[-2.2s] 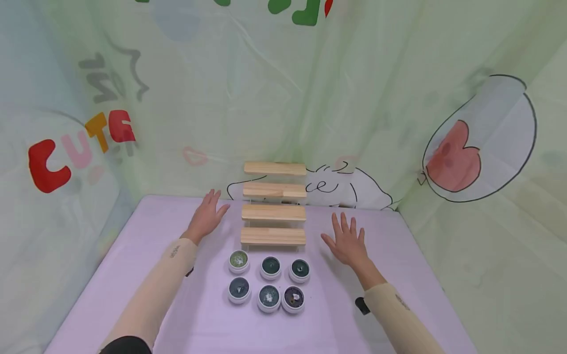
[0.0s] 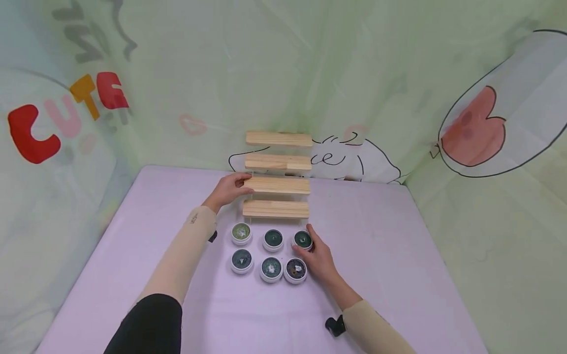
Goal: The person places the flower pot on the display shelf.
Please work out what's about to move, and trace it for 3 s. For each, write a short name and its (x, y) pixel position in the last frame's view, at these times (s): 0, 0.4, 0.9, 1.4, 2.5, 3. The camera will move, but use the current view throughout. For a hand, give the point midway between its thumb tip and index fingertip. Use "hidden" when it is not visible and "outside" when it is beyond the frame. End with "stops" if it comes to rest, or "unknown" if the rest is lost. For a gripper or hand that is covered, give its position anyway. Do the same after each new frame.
small white pot with dark green top: (303, 241) (309, 228) (304, 190) (290, 168) (274, 141) (272, 135)
right hand: (314, 234) (321, 221) (316, 183) (303, 160) (288, 133) (285, 128)

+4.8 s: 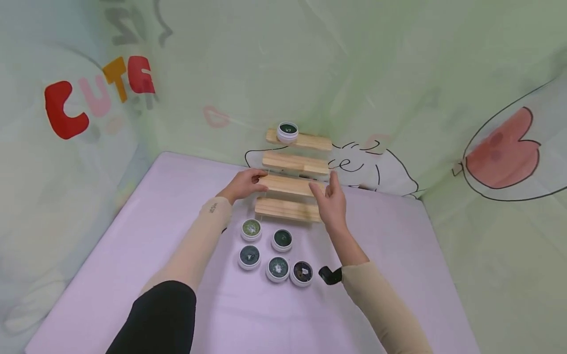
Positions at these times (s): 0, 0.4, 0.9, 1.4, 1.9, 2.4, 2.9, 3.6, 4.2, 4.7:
small white pot with dark brown top: (301, 273) (301, 273) (301, 273) (301, 273) (303, 273) (303, 272) (309, 258) (323, 205) (330, 169) (329, 147)
right hand: (336, 176) (336, 212) (327, 249) (320, 269) (316, 268) (315, 265) (323, 251) (337, 199) (345, 163) (345, 141)

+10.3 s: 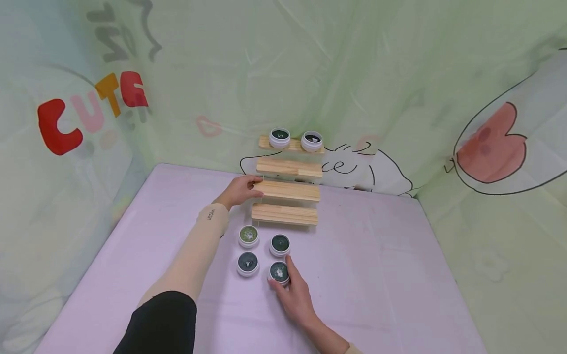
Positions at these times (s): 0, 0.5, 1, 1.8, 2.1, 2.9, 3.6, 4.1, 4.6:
small white pot with teal top: (279, 272) (285, 263) (292, 238) (289, 193) (287, 178) (282, 161) stops
right hand: (293, 266) (299, 258) (305, 233) (303, 187) (302, 172) (298, 156) unknown

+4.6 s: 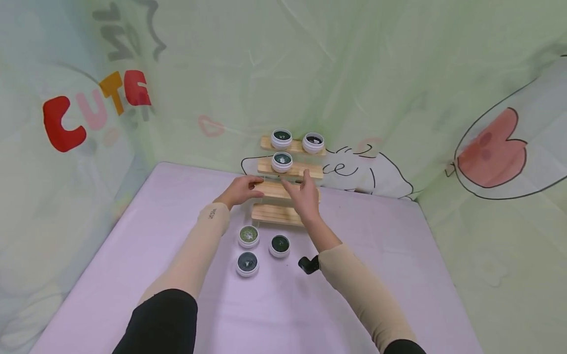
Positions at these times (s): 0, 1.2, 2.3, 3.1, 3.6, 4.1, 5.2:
small white pot with dark green top: (279, 246) (279, 246) (279, 245) (287, 236) (297, 218) (302, 202) (308, 169)
right hand: (308, 174) (303, 244) (293, 240) (300, 230) (310, 212) (316, 195) (323, 162)

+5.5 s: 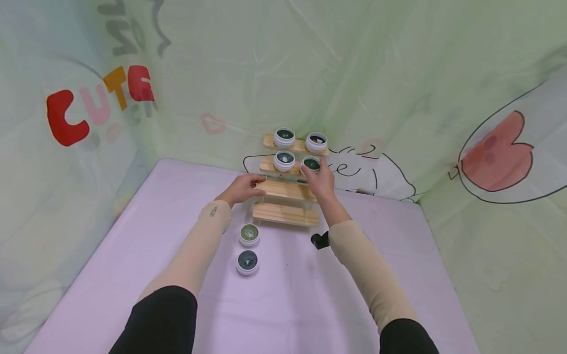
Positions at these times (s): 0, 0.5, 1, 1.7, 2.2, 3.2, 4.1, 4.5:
right hand: (325, 160) (327, 159) (326, 160) (326, 173) (300, 196) (266, 244) (265, 239) (264, 234)

